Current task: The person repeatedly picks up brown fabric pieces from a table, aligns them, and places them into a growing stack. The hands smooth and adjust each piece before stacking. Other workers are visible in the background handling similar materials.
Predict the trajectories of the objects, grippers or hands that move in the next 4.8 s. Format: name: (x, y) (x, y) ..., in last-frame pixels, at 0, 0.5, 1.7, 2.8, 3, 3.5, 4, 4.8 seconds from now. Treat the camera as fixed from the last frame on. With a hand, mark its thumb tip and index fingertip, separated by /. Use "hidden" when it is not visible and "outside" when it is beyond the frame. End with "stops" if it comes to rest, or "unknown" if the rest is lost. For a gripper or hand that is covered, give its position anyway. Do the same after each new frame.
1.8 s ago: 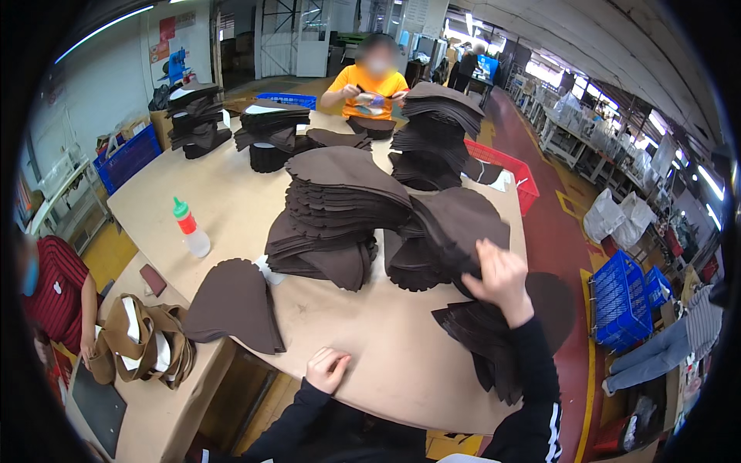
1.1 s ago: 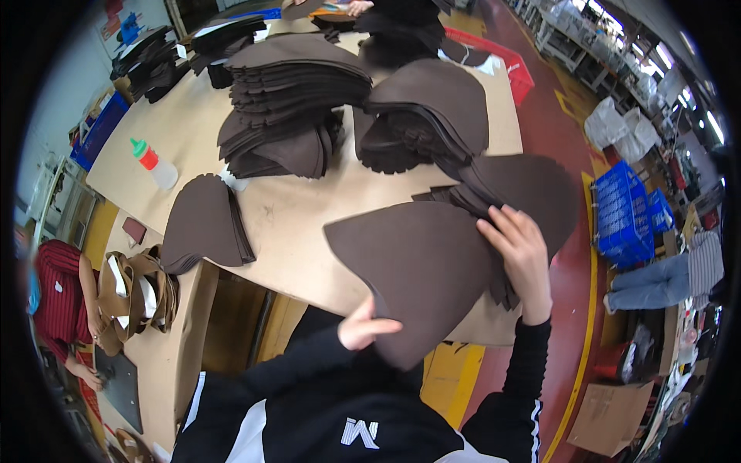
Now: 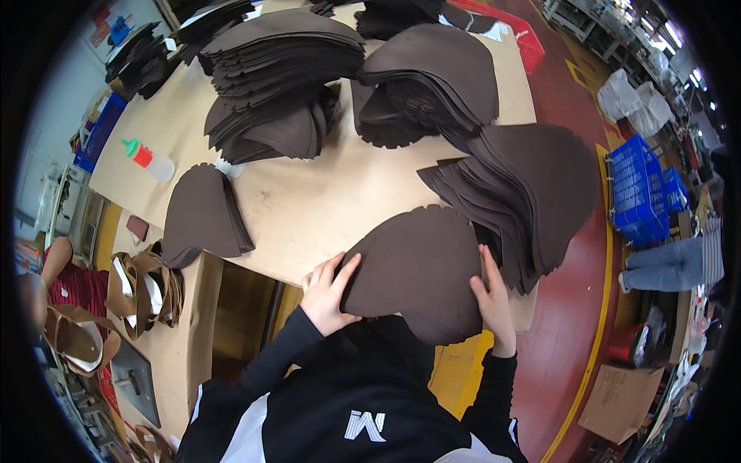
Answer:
stack of brown fabric pieces: (417, 269) (406, 271) (412, 268) (410, 269) (408, 272) (413, 283) (405, 277) (401, 278)
brown fabric piece: hidden hidden (412, 266) (409, 267) (407, 270) (319, 216) (316, 216) (279, 224)
left hand: (356, 320)/(357, 254) (343, 302)/(338, 252) (346, 280)/(341, 266) (350, 269)/(354, 259) (345, 266)/(349, 256) (301, 268)/(298, 248) (323, 265)/(346, 243) (241, 266)/(258, 237)
right hand: (473, 276)/(485, 246) (433, 311)/(467, 270) (370, 356)/(361, 303) (396, 326)/(404, 269) (393, 366)/(386, 312) (394, 285)/(397, 229) (414, 319)/(409, 281) (432, 295)/(426, 273)

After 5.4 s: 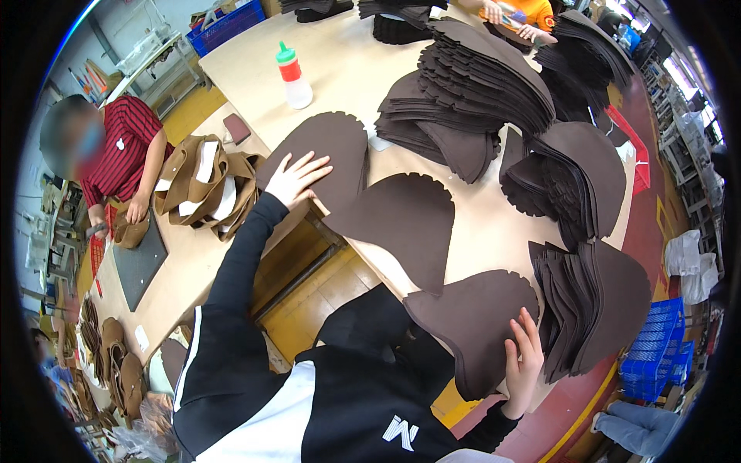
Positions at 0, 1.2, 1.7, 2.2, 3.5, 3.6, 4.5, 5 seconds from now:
brown fabric piece: (402, 222) (402, 222) (413, 211) (417, 218) (417, 218) (417, 218) hidden hidden
brown fabric piece: hidden (487, 332) (483, 331) (488, 325) (493, 328) (491, 326) (414, 222) (414, 222)
left hand: (310, 196)/(329, 166) (437, 323)/(448, 294) (407, 263)/(411, 235) (438, 321)/(441, 293) (448, 319)/(455, 291) (446, 319)/(452, 292) (430, 309)/(439, 284) (447, 340)/(452, 312)
right hand: (510, 341)/(513, 322) (503, 370)/(524, 355) (506, 318)/(527, 291) (449, 377)/(468, 335) (454, 383)/(469, 347) (481, 358)/(508, 326) (420, 376)/(444, 336) (460, 433)/(447, 391)

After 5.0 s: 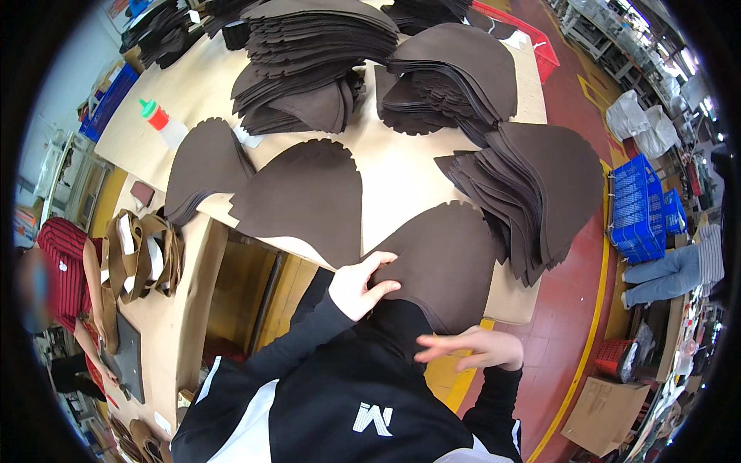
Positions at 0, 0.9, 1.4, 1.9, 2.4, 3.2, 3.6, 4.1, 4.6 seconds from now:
stack of brown fabric pieces: (438, 264) (434, 263) (434, 263) (445, 273) (437, 266) (435, 262) (434, 263) (423, 265) (435, 263)
brown fabric piece: (438, 262) (305, 193) (296, 177) (296, 177) hidden hidden hidden hidden hidden
brown fabric piece: hidden (434, 260) (434, 261) (372, 223) (304, 184) hidden hidden hidden hidden
brown fabric piece: hidden hidden hidden hidden (437, 264) (306, 180) (306, 180) (306, 180) hidden
brown fabric piece: hidden hidden hidden hidden hidden hidden (434, 261) (423, 262) (308, 182)
left hand: (395, 289)/(387, 260) (335, 277)/(356, 251) (385, 279)/(378, 240) (299, 204)/(301, 182) (377, 262)/(374, 234) (326, 227)/(324, 203) (386, 277)/(381, 246) (355, 249)/(357, 233) (311, 230)/(309, 207)
right hand: (454, 377)/(419, 340) (393, 329)/(394, 279) (418, 305)/(433, 255) (474, 239)/(484, 204) (386, 355)/(380, 309) (390, 308)/(398, 256) (470, 282)/(472, 250) (459, 261)/(458, 233) (381, 325)/(385, 274)

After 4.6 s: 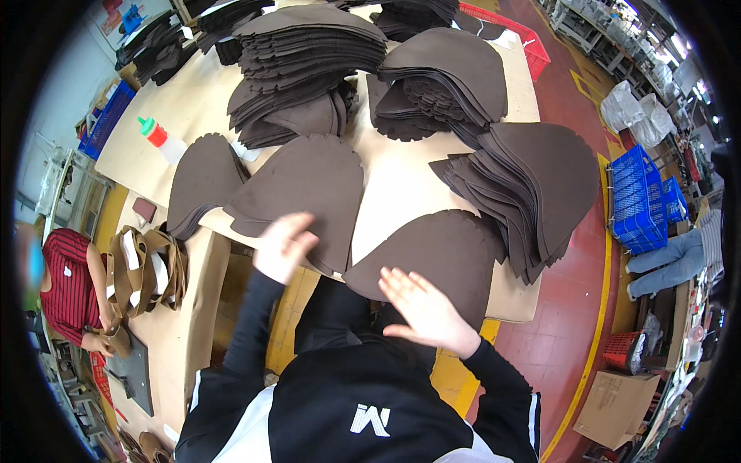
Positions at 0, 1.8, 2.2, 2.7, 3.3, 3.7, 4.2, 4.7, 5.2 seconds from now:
stack of brown fabric pieces: (434, 266) (438, 270) (450, 287) (437, 264) (431, 266) (441, 264) (441, 271) (437, 273) (435, 272)
brown fabric piece: (434, 264) (304, 186) (304, 186) hidden hidden hidden hidden hidden hidden
brown fabric piece: hidden (439, 268) (388, 237) (311, 193) (311, 193) (311, 193) (311, 193) (315, 194) hidden
small bundle of brown fabric pieces: hidden hidden hidden (308, 195) (308, 195) (308, 195) (308, 195) (315, 197) (325, 195)
left hand: (311, 240)/(307, 218) (383, 287)/(379, 257) (321, 232)/(322, 210) (378, 292)/(380, 262) (383, 282)/(376, 251) (399, 289)/(386, 250) (391, 264)/(379, 247) (264, 186)/(252, 163) (291, 182)/(273, 179)
right hand: (384, 330)/(385, 279) (403, 342)/(414, 295) (451, 238)/(456, 202) (419, 318)/(412, 276) (429, 272)/(448, 228) (435, 334)/(431, 299) (479, 294)/(482, 274) (482, 286)/(484, 267) (423, 297)/(420, 270)

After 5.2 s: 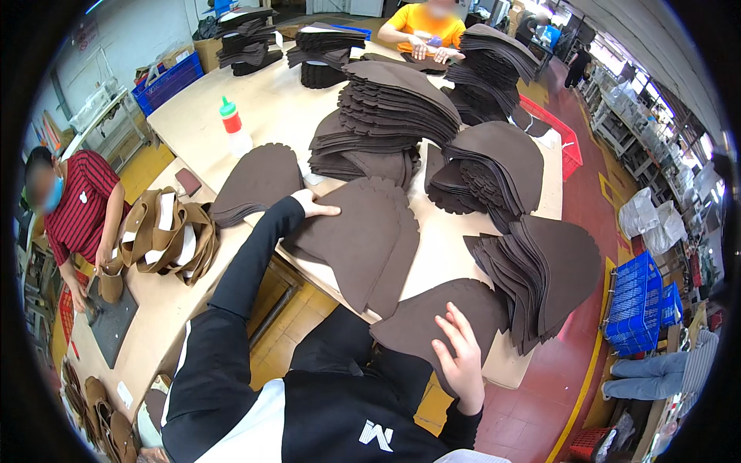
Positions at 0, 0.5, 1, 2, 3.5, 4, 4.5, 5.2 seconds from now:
stack of brown fabric pieces: (446, 326) (435, 334) (435, 334) (435, 334) (440, 325) (443, 323) (442, 323) (463, 322)
small bundle of brown fabric pieces: (361, 237) (370, 269) (387, 240) (390, 227) (274, 182) stops
brown fabric piece: hidden hidden hidden hidden (442, 323) (441, 322) (374, 258) (374, 258)
brown fabric piece: hidden hidden hidden hidden hidden hidden (441, 322) (399, 296)
left hand: (340, 215)/(320, 207) (338, 257)/(327, 228) (329, 257)/(323, 215) (337, 220)/(339, 197) (394, 310)/(389, 299) (393, 305)/(399, 288) (311, 235)/(314, 211) (345, 258)/(351, 247)
right hand: (434, 343)/(438, 319) (417, 350)/(417, 327) (420, 270)/(466, 217) (432, 272)/(438, 254) (450, 348)/(466, 317) (457, 355)/(455, 328) (405, 355)/(421, 317) (436, 370)/(423, 342)

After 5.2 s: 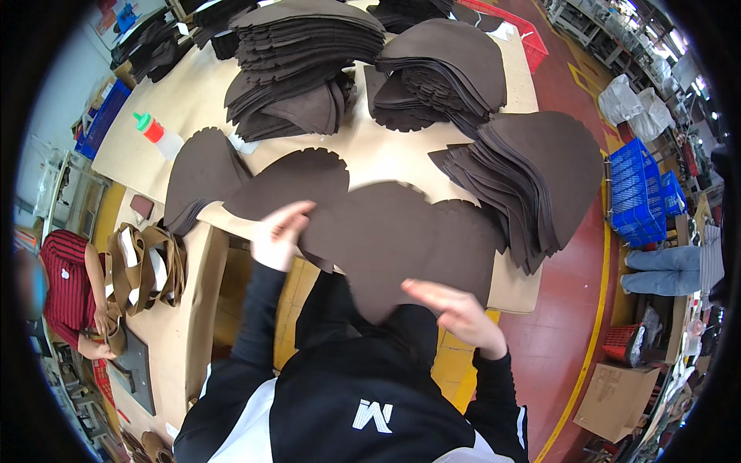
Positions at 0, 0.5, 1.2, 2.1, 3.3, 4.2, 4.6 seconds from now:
stack of brown fabric pieces: (452, 257) (436, 256) (441, 256) (441, 256) (439, 258) (434, 261) (433, 258)
brown fabric piece: (376, 241) (280, 198) (280, 198) (280, 198) hidden hidden hidden
brown fabric piece: hidden (436, 254) (441, 254) (441, 253) (290, 197) hidden hidden
brown fabric piece: hidden hidden hidden hidden (439, 256) (286, 197) (278, 195)
left hand: (303, 219)/(307, 205) (371, 295)/(363, 262) (374, 280)/(367, 257) (372, 271)/(363, 251) (360, 268)/(353, 255) (230, 180)/(222, 175) (354, 267)/(342, 243)
right hand: (433, 321)/(412, 290) (399, 320)/(405, 269) (395, 323)/(382, 287) (393, 327)/(397, 278) (394, 341)/(390, 296) (438, 249)/(447, 216) (422, 298)/(422, 260)

